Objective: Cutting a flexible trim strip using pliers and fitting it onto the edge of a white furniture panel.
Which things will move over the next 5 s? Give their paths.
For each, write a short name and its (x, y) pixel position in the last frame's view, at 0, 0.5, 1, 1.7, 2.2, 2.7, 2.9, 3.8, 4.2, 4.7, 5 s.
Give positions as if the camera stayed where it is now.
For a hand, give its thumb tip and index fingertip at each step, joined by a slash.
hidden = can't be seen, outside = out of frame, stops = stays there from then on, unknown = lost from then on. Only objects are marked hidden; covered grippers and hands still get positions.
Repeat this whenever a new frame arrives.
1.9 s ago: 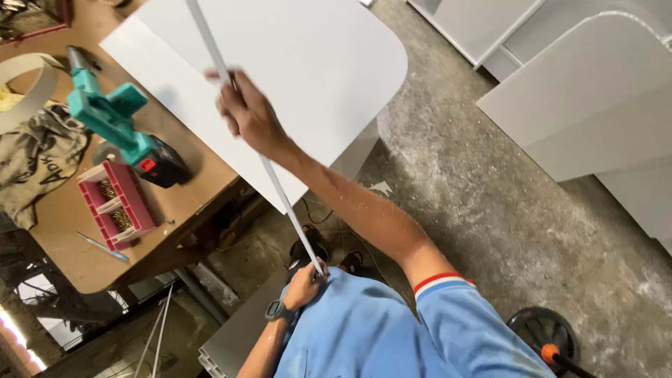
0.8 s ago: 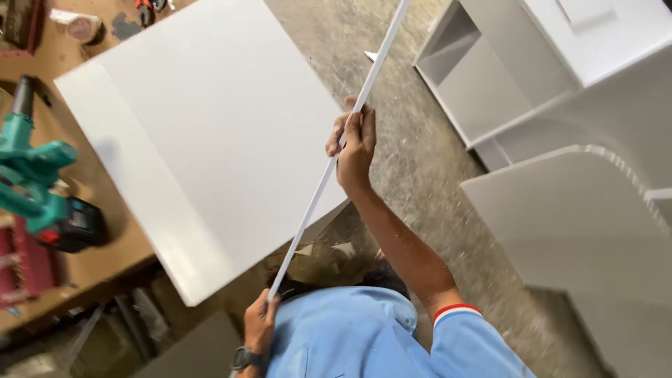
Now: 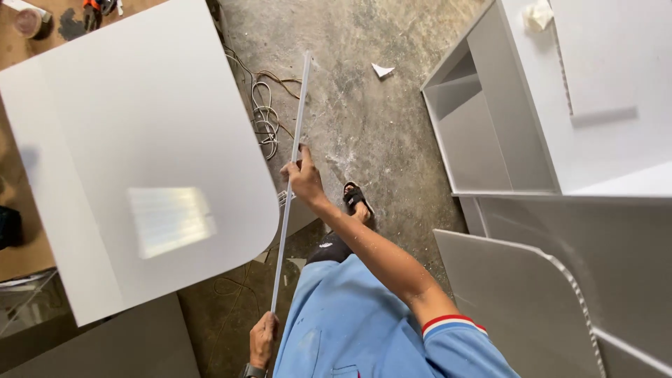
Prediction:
long white trim strip: (284, 236) (294, 204) (294, 164) (275, 150) (281, 165) (286, 201) (290, 212) (298, 210) (295, 219) (288, 213) (290, 215)
left hand: (270, 312)/(277, 326) (295, 273)/(303, 286) (314, 224)/(321, 232) (300, 199)/(310, 206) (309, 199)/(313, 208) (291, 197)/(287, 225) (289, 196)/(280, 235) (283, 191)/(288, 193) (281, 193)/(284, 194) (264, 177)/(276, 194) (254, 166)/(282, 195)
right hand: (291, 161)/(294, 142) (284, 46)/(296, 19) (238, 15)/(236, 1) (205, 3)/outside (210, 17)/outside (212, 2)/outside outside outside outside outside outside

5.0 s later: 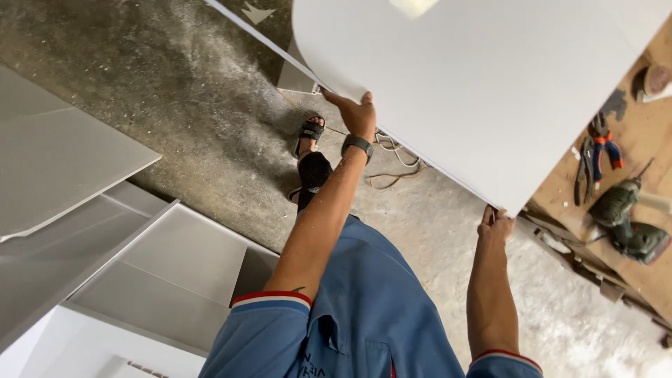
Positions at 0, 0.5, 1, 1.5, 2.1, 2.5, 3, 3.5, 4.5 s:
long white trim strip: (299, 66) (309, 75) (309, 75) (298, 71) (250, 51) (259, 48) (260, 41) (270, 44) (280, 50)
left hand: (369, 95)/(319, 85) (370, 92)/(330, 91) (365, 96)/(330, 96) (348, 94)/(336, 86) (280, 54)/(288, 60) (281, 47)/(283, 56) (281, 6)/(276, 15) (297, 49)/(297, 52) (296, 57)/(280, 54)
right hand: (505, 209)/(513, 207) (461, 177)/(454, 172) (431, 152)/(424, 147) (391, 124)/(375, 121) (353, 102)/(345, 97) (354, 99)/(343, 93) (353, 99)/(342, 95) (342, 86)/(339, 88) (344, 78)/(344, 80)

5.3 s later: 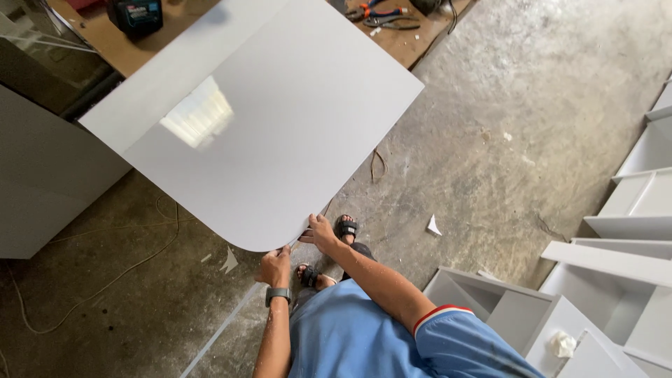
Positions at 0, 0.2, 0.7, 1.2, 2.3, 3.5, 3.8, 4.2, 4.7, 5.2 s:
long white trim strip: (281, 255) (281, 255) (286, 259) (291, 256) (318, 232) (326, 221) (322, 224) (317, 259) (309, 243) (312, 244)
left hand: (288, 245)/(286, 251) (290, 248)/(286, 254) (293, 251)/(291, 257) (293, 253)/(288, 266) (298, 263)/(291, 280) (298, 265)/(294, 279) (318, 244)/(304, 251) (296, 291)/(295, 306) (312, 231)/(313, 230) (315, 233)/(317, 232)
right hand: (311, 214)/(305, 214) (312, 215)/(308, 217) (315, 218)/(308, 220) (353, 184)/(351, 182) (417, 87)/(414, 86) (424, 85)/(421, 76) (430, 88)/(435, 79) (426, 80)/(429, 71) stops

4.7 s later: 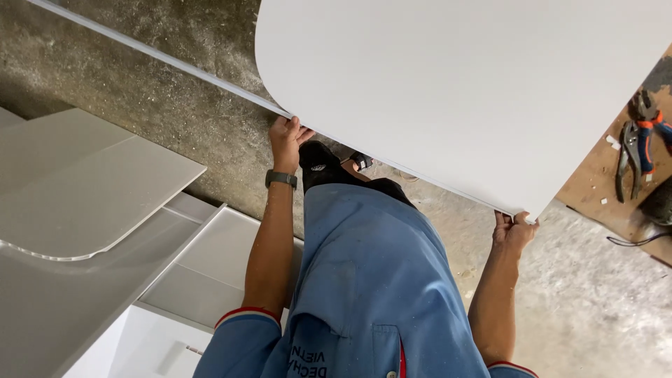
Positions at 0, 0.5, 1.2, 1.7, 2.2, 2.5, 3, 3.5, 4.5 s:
long white trim strip: (286, 114) (284, 119) (289, 107) (308, 110) (310, 114) (296, 102) (285, 93) (280, 90) (317, 113)
left hand: (295, 115)/(300, 116) (293, 119)/(298, 121) (294, 111)/(303, 111) (378, 117)/(336, 128) (364, 116)/(314, 120) (355, 98)/(301, 106) (339, 96)/(281, 97) (322, 86)/(272, 92) (377, 128)/(342, 128)
right hand: (523, 209)/(535, 210) (526, 212)/(535, 212) (532, 213)/(534, 207) (522, 151)/(555, 123) (484, 83)/(491, 43) (482, 89)/(492, 45) (479, 89)/(488, 45) stops

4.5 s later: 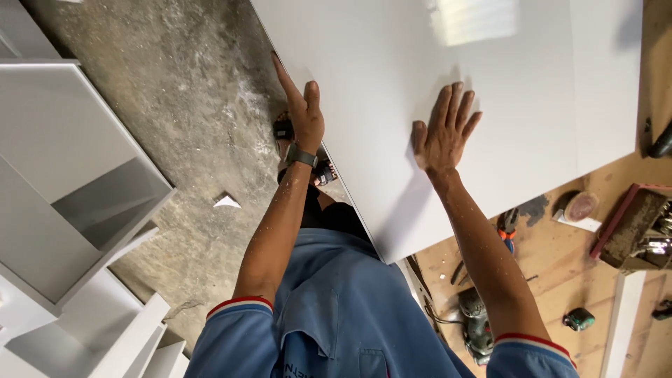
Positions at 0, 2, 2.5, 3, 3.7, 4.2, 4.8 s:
long white trim strip: (255, 13) (324, 151) (346, 162) (337, 157) outside outside (257, 4)
left hand: (311, 85)/(274, 59) (338, 198)/(331, 174) (372, 237)/(371, 217) (384, 263)/(387, 261) (327, 129)/(325, 123) outside outside

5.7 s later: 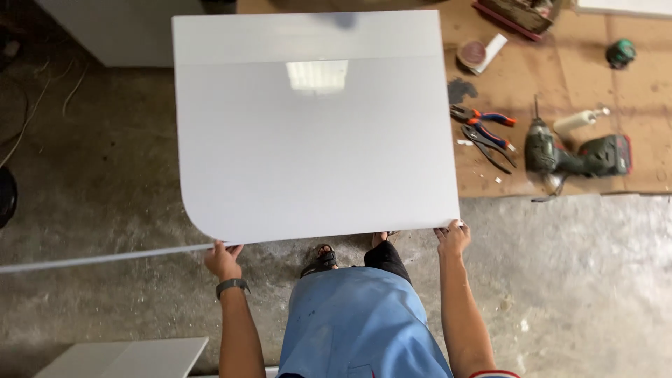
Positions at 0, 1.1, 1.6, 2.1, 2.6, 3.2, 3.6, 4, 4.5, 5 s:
long white trim strip: (226, 245) (229, 245) (263, 253) (277, 296) (258, 219) (275, 194) (295, 192) (280, 183) (273, 203) outside
left hand: (218, 241)/(223, 239) (225, 241)/(230, 239) (222, 259)/(228, 258) (223, 307)/(227, 307) (201, 217)/(199, 208) (317, 185)/(317, 166) (439, 205)/(439, 194) (400, 176)/(392, 175) (267, 204)/(271, 197) outside
right hand: (455, 217)/(457, 215) (457, 216)/(462, 215) (453, 216)/(456, 215) (454, 221)/(456, 218) (472, 226)/(472, 217) (463, 207)/(465, 201) (456, 204)/(457, 196) (435, 204)/(431, 194) (435, 168)/(434, 157) (342, 202)/(342, 185)

